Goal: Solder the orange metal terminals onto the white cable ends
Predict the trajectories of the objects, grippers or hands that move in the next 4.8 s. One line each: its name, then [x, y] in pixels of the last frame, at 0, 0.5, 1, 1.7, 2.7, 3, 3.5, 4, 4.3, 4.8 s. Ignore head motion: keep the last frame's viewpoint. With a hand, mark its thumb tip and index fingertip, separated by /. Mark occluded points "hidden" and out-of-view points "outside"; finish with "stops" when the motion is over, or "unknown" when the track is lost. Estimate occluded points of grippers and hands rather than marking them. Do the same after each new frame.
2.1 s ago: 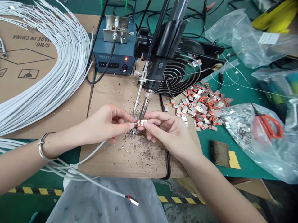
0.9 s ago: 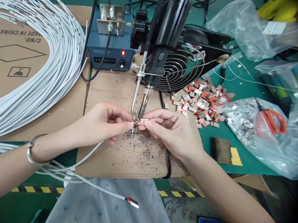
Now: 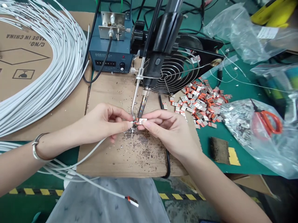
white cable: [95, 149] [95, 148] [94, 149] [86, 153] stops

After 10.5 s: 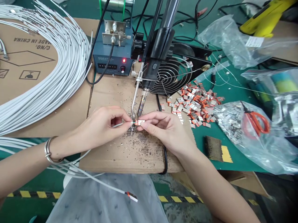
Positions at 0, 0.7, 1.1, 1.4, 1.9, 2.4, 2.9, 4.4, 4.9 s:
white cable: [86, 154] [83, 154] [83, 154] [83, 154] [86, 152] [131, 162] [123, 168] hidden hidden
orange metal terminal: [140, 123] [140, 122] [141, 123] [141, 123] [140, 123] [148, 160] [154, 170] hidden hidden
left hand: [129, 125]/[131, 127] [129, 123]/[134, 125] [129, 124]/[135, 124] [129, 124]/[135, 125] [129, 124]/[134, 124] [135, 165]/[131, 166] [118, 178]/[118, 179] unknown
right hand: [138, 123]/[138, 121] [139, 124]/[139, 121] [139, 125]/[139, 122] [139, 124]/[139, 121] [139, 125]/[139, 122] [150, 159]/[146, 156] [155, 173]/[153, 170] [234, 187]/[214, 173] [265, 206]/[236, 187]

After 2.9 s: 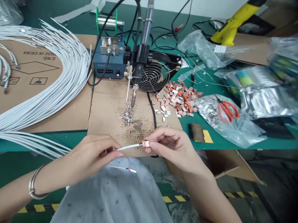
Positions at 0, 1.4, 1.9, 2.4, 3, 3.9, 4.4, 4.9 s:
white cable: hidden hidden hidden [45, 59] [127, 158] [126, 175] [129, 174] [128, 163]
right hand: [148, 145]/[146, 144] [200, 145]/[188, 140] [221, 157]/[204, 149] [205, 159]/[195, 153] [134, 153]/[133, 153] [132, 172]/[123, 174] [132, 170]/[125, 173] [130, 162]/[135, 168]

